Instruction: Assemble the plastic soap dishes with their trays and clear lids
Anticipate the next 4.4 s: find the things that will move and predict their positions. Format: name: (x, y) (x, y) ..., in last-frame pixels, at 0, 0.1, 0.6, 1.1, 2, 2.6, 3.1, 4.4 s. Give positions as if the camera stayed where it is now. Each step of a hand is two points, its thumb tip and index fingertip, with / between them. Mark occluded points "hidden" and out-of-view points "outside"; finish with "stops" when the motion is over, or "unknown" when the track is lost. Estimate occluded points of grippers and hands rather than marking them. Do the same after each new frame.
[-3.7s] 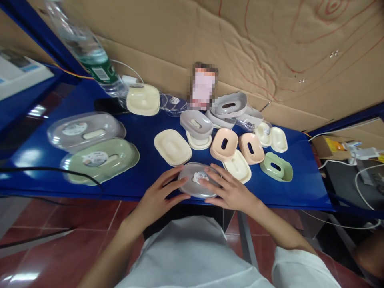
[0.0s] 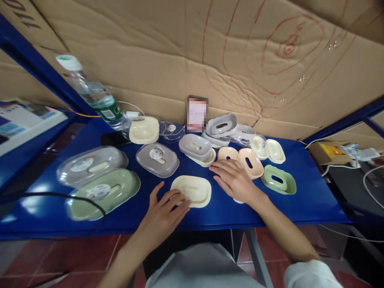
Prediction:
gray soap dish: (195, 146) (195, 146) (200, 156) (191, 186) (191, 190) (195, 195) (193, 195) (176, 176)
clear lid with sticker: (172, 130) (172, 130) (172, 130) (172, 130) (172, 131) (194, 193) (192, 193) (175, 174)
left hand: (186, 206)/(191, 204) (184, 205)/(190, 200) (181, 203)/(179, 181) (182, 203)/(186, 192) (183, 205)/(181, 185) (185, 209)/(178, 178) (185, 209)/(182, 182) (159, 201)/(162, 189)
right hand: (215, 178)/(207, 169) (209, 172)/(203, 162) (210, 173)/(203, 165) (201, 208)/(193, 197) (172, 138)/(178, 126) (206, 214)/(196, 192) (202, 214)/(194, 193) (179, 197)/(180, 171)

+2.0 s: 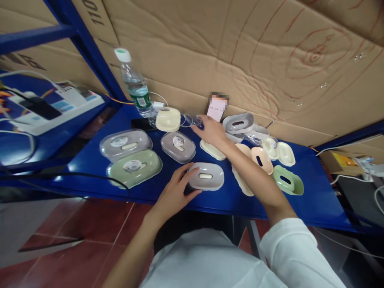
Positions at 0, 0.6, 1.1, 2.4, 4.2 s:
gray soap dish: (205, 176) (209, 180) (207, 180) (193, 162) (143, 138)
clear lid with sticker: (194, 122) (210, 178) (208, 178) (193, 160) (144, 134)
left hand: (198, 188)/(199, 169) (199, 191)/(196, 164) (200, 190)/(200, 167) (180, 180)/(185, 168) (235, 169)/(241, 171)
right hand: (194, 128)/(198, 118) (218, 197)/(213, 177) (214, 198)/(211, 177) (195, 180)/(197, 158) outside

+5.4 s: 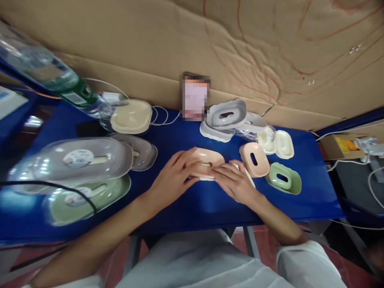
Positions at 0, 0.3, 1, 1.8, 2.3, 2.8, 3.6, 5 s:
pink soap dish: (205, 162) (206, 164) (206, 164) (207, 163) (207, 164) (206, 165) (204, 167) (177, 142)
clear lid with sticker: (249, 131) (249, 131) (245, 129) (228, 148) (207, 160) (207, 162) (203, 166) (177, 138)
cream tray: (243, 170) (243, 170) (243, 170) (243, 170) (243, 170) (243, 170) (243, 170) (218, 177)
gray soap dish: (227, 114) (227, 114) (227, 114) (227, 114) (227, 114) (227, 114) (227, 114) (260, 189)
left hand: (196, 176)/(202, 162) (195, 177)/(202, 163) (199, 176)/(204, 169) (199, 177)/(198, 170) (200, 177)/(208, 164) (200, 178)/(203, 171) (198, 182)/(205, 172) (214, 195)/(217, 191)
right hand: (217, 179)/(210, 175) (218, 181)/(209, 173) (238, 141)/(242, 118) (242, 166)/(244, 153) (220, 179)/(216, 173) (218, 181)/(215, 178) (222, 167)/(212, 164) (269, 202)/(275, 186)

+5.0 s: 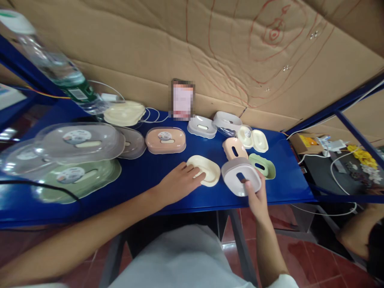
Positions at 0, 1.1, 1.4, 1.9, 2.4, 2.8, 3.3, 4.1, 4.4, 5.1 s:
gray soap dish: (241, 177) (189, 158) (189, 160) (190, 161) (190, 161) (191, 161) (190, 161) (189, 160) (188, 161) (178, 172)
clear lid with sticker: (227, 126) (227, 126) (227, 126) (227, 126) (224, 125) (223, 126) (216, 128) (190, 156) (189, 157) (176, 169)
light gray soap dish: (229, 122) (229, 122) (229, 122) (235, 121) (248, 133) stops
left hand: (198, 180)/(201, 177) (184, 174)/(184, 158) (184, 173)/(184, 160) (184, 172)/(184, 161) (185, 174)/(184, 161) (184, 174)/(185, 160) (184, 174)/(185, 161) (186, 177)/(178, 140) (186, 177)/(183, 142) (175, 184)/(171, 159)
right hand: (246, 181)/(251, 169) (203, 150)/(198, 148) (211, 144)/(208, 138) (237, 127)/(237, 124) (223, 133)/(222, 122) (219, 130)/(217, 121) (216, 130)/(216, 119) (199, 173)/(192, 155) (196, 175)/(188, 159) (189, 187)/(184, 161)

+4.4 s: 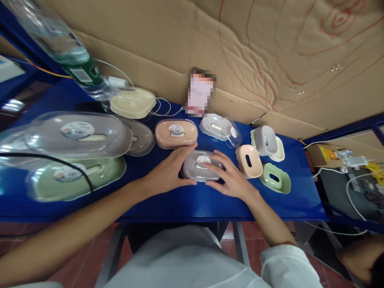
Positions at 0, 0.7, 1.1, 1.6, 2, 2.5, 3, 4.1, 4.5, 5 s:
gray soap dish: (200, 166) (188, 177) (151, 179) (149, 170) stops
clear lid with sticker: (202, 162) (187, 173) (147, 177) (146, 167) stops
light gray soap dish: (215, 126) (215, 126) (215, 126) (215, 126) (216, 129) (206, 160) (211, 159) (198, 156) (211, 155) (210, 171)
cream tray: hidden hidden hidden hidden hidden (216, 173) (218, 180) (218, 190) (204, 185) (214, 191)
clear lid with sticker: (232, 134) (232, 134) (232, 134) (232, 134) (233, 135) (226, 143) (229, 139) stops
left hand: (195, 182)/(196, 144) (183, 189)/(182, 162) (160, 208)/(163, 195) (192, 197)/(199, 188) (218, 149)/(222, 136) (210, 174)/(217, 168) (213, 162)/(216, 159) (215, 196)/(220, 186) (187, 200)/(193, 189) (196, 192)/(215, 182)
right hand: (207, 183)/(201, 164) (198, 193)/(196, 165) (205, 176)/(201, 162) (226, 154)/(225, 142) (229, 151)/(237, 132) (229, 156)/(225, 143) (228, 158)/(219, 144) (215, 178)/(209, 166) (221, 170)/(214, 168) (215, 190)/(212, 184)

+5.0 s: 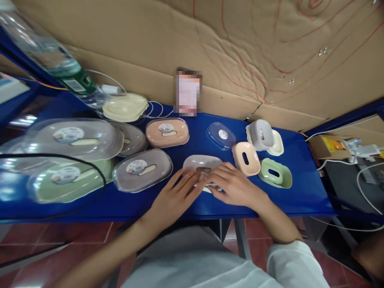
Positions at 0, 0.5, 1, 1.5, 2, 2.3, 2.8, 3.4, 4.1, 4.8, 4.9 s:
light gray soap dish: (202, 169) (203, 160) (198, 156) (196, 154) (194, 155) (193, 154) (193, 154) (210, 139) (217, 122) stops
clear lid with sticker: (221, 135) (221, 135) (218, 133) (197, 151) (196, 153) (195, 152) (195, 152) (211, 136) (217, 119) stops
cream tray: (125, 107) (125, 107) (125, 107) (125, 107) (125, 107) (125, 107) (125, 107) (125, 107) (122, 110) (125, 86) (136, 82)
clear lid with sticker: hidden hidden hidden hidden hidden hidden (119, 111) (119, 111) (119, 111) (132, 102) (132, 100)
left hand: (189, 189)/(207, 179) (196, 176)/(202, 172) (190, 172)/(198, 165) (192, 171)/(201, 164) (189, 169)/(197, 165) (187, 168)/(196, 163) (187, 167)/(197, 161) (199, 179)/(207, 172) (201, 186)/(205, 182) stops
right hand: (207, 187)/(205, 182) (208, 177)/(200, 168) (217, 145)/(220, 132) (211, 170)/(202, 155) (207, 170)/(199, 156) (206, 169)/(197, 154) (203, 170)/(196, 154) (219, 152)/(215, 136) (142, 126)/(106, 97) (132, 95)/(106, 75) (137, 91)/(114, 70)

